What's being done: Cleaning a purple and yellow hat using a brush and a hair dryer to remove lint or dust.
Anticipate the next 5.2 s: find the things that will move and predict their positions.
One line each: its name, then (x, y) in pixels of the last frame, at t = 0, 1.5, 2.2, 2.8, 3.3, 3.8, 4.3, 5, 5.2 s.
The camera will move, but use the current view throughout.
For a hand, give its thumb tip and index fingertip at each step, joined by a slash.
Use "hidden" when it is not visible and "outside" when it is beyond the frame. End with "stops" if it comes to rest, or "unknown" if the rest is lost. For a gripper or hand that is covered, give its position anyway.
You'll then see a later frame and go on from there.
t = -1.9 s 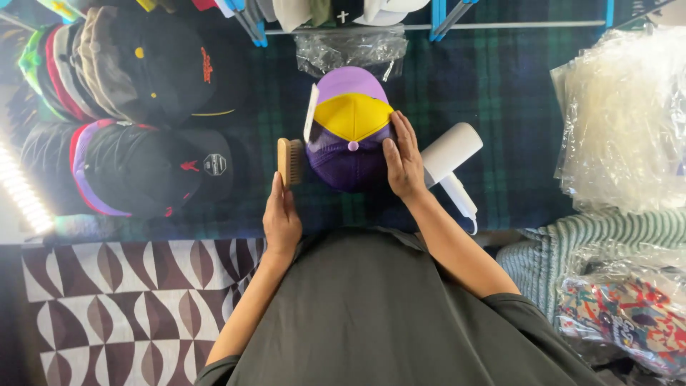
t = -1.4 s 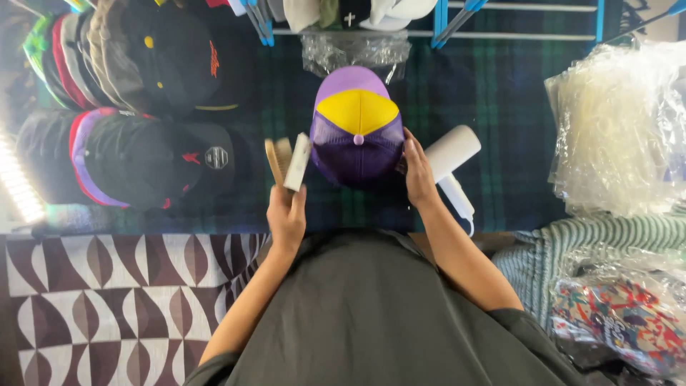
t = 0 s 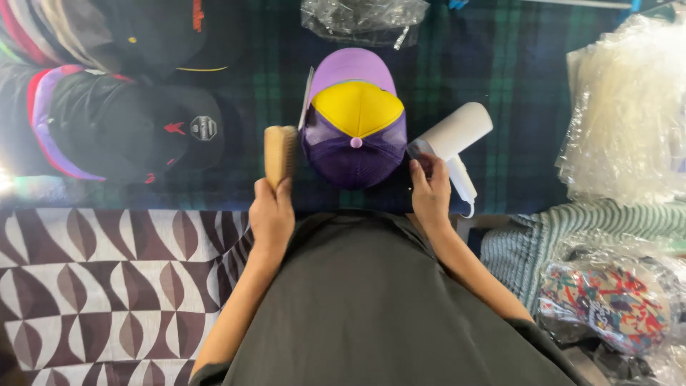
wooden brush: (279, 161) (421, 126) (403, 186) (419, 161) (386, 181) (325, 190) (346, 211) (408, 196) (383, 215)
left hand: (290, 181)/(280, 189) (341, 185)/(312, 151) (338, 182)/(310, 148) (340, 182)/(312, 148) (299, 168)/(304, 152) (306, 138)/(314, 130) stops
right hand: (409, 163)/(414, 157) (430, 156)/(424, 147) (411, 203)/(409, 191) (421, 197)/(423, 180) (393, 216)/(398, 201) (354, 215)/(350, 207) (377, 226)/(368, 214) (428, 204)/(425, 194) (408, 224)/(408, 217)

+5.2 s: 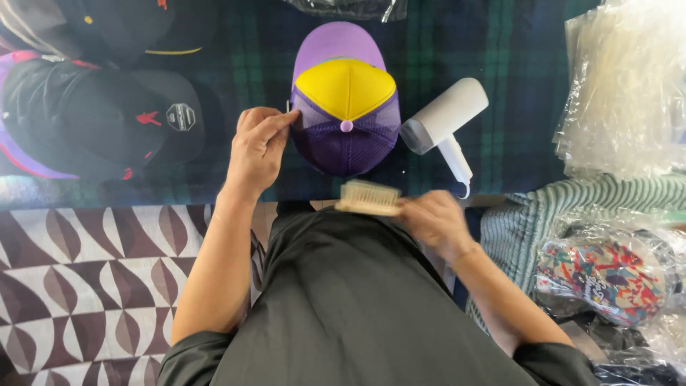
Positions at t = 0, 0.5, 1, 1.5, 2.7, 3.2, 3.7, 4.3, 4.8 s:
wooden brush: (375, 202) (375, 165) (413, 153) (415, 111) (374, 107) (373, 112) (409, 85) (416, 125) (434, 153)
left hand: (284, 128)/(296, 115) (285, 130)/(298, 116) (281, 132)/(294, 116) (308, 153)/(300, 129) (311, 156)/(302, 131) (311, 156)/(303, 131) (311, 155)/(303, 131) (310, 156)/(302, 130) (322, 168)/(314, 146)
right hand: (402, 210)/(401, 203) (393, 197)/(393, 188) (413, 191)/(414, 185) (422, 146)/(415, 146) (412, 131)/(417, 109) (407, 129)/(411, 109) (423, 111)/(416, 115) (416, 164)/(406, 160) (425, 191)/(433, 183)

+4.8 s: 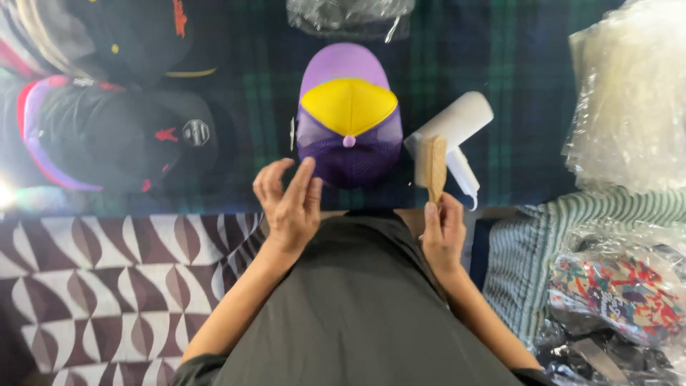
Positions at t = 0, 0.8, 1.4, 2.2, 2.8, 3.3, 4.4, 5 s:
wooden brush: (433, 169) (301, 79) (305, 185) (253, 139) (266, 138) (264, 144) stops
white hair dryer: (453, 125) (453, 125) (453, 125) (453, 125) (453, 125) (453, 125) (453, 125) (453, 160)
left hand: (323, 185)/(315, 164) (277, 88)/(283, 83) (300, 194)/(285, 165) (248, 141)/(254, 143) (251, 143)/(244, 133) (282, 133)/(309, 118) (267, 162)/(267, 150) (394, 238)/(388, 189)
right hand: (427, 206)/(435, 198) (395, 164)/(393, 161) (399, 160)/(405, 151) (413, 155)/(414, 152) (405, 151)/(405, 149) (402, 106)/(369, 113) (441, 176)/(466, 150) (414, 220)/(449, 175)

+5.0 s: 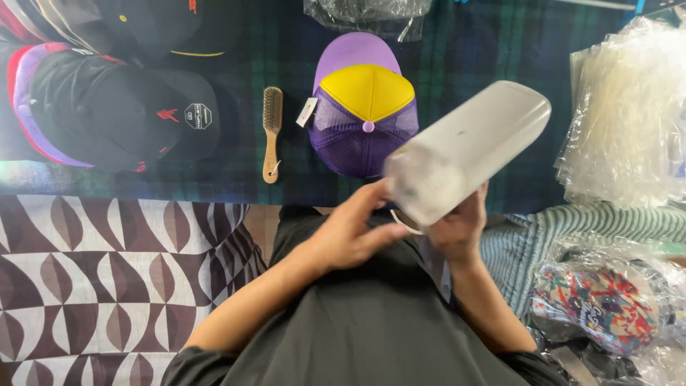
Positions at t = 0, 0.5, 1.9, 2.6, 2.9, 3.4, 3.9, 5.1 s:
white hair dryer: (466, 155) (234, 145) (263, 164) (257, 121) (256, 106) (263, 153) (261, 144) (293, 196)
left hand: (403, 228)/(401, 179) (266, 180)/(263, 161) (278, 185)/(278, 195) (264, 149)/(269, 143) (260, 139)/(263, 123) (272, 178)/(274, 171) (276, 167)/(278, 173) (308, 204)/(288, 166)
right hand: (422, 213)/(459, 170) (386, 148)/(394, 120) (391, 103)/(394, 77) (388, 105)/(393, 80) (389, 106)/(392, 81) stops

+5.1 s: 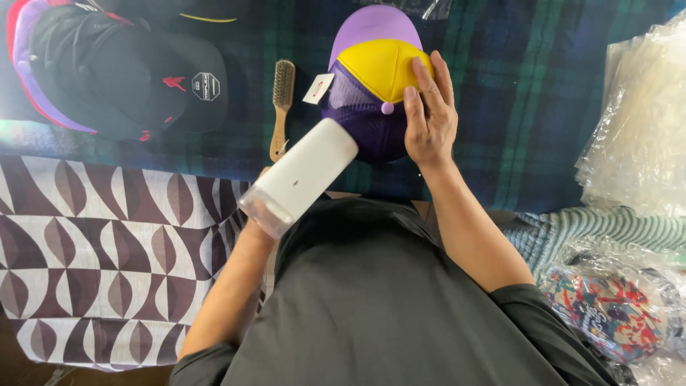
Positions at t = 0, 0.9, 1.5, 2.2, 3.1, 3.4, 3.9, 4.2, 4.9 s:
white hair dryer: (300, 177) (304, 180) (358, 159) (292, 174) (296, 68) (274, 133) (382, 180) (453, 162) (470, 119)
left hand: (315, 187)/(296, 145) (321, 174)/(311, 157) (314, 179)/(311, 172) (313, 179)/(306, 153) (297, 131)/(274, 123) (286, 151)/(259, 136) (365, 223)/(355, 186) (425, 231)/(425, 174) (357, 96)/(350, 57)
right hand: (411, 91)/(418, 61) (425, 90)/(429, 59) (419, 90)/(423, 60) (424, 90)/(427, 60) (417, 88)/(424, 59) (424, 88)/(428, 58) (399, 217)/(396, 217) (410, 201)/(404, 192) (463, 160)/(494, 145)

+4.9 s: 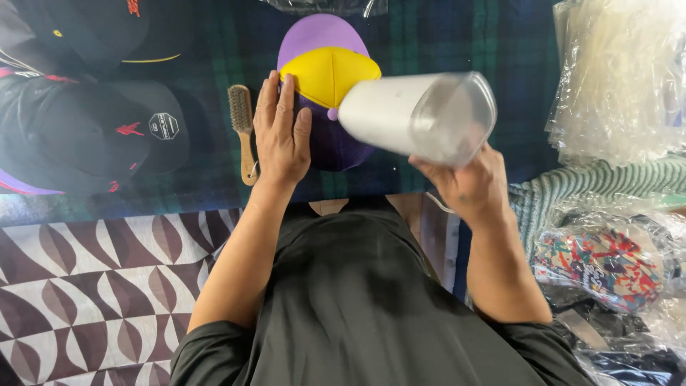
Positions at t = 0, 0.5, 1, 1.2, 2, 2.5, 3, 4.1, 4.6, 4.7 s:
white hair dryer: (416, 116) (447, 118) (430, 100) (444, 137) (396, 178) (367, 192) (398, 172) (410, 192) (442, 82) (433, 106)
left hand: (306, 113)/(290, 78) (303, 114)/(288, 78) (303, 116)/(289, 80) (306, 114)/(290, 79) (303, 93)/(301, 59) stops
right hand: (417, 157)/(444, 137) (441, 139)/(440, 141) (434, 121)/(428, 130) (436, 161)/(435, 163) (406, 209)/(417, 183) (386, 226)/(403, 195) (412, 212)/(427, 193) (410, 193)/(424, 177) (436, 111)/(439, 116) (429, 131)/(429, 140)

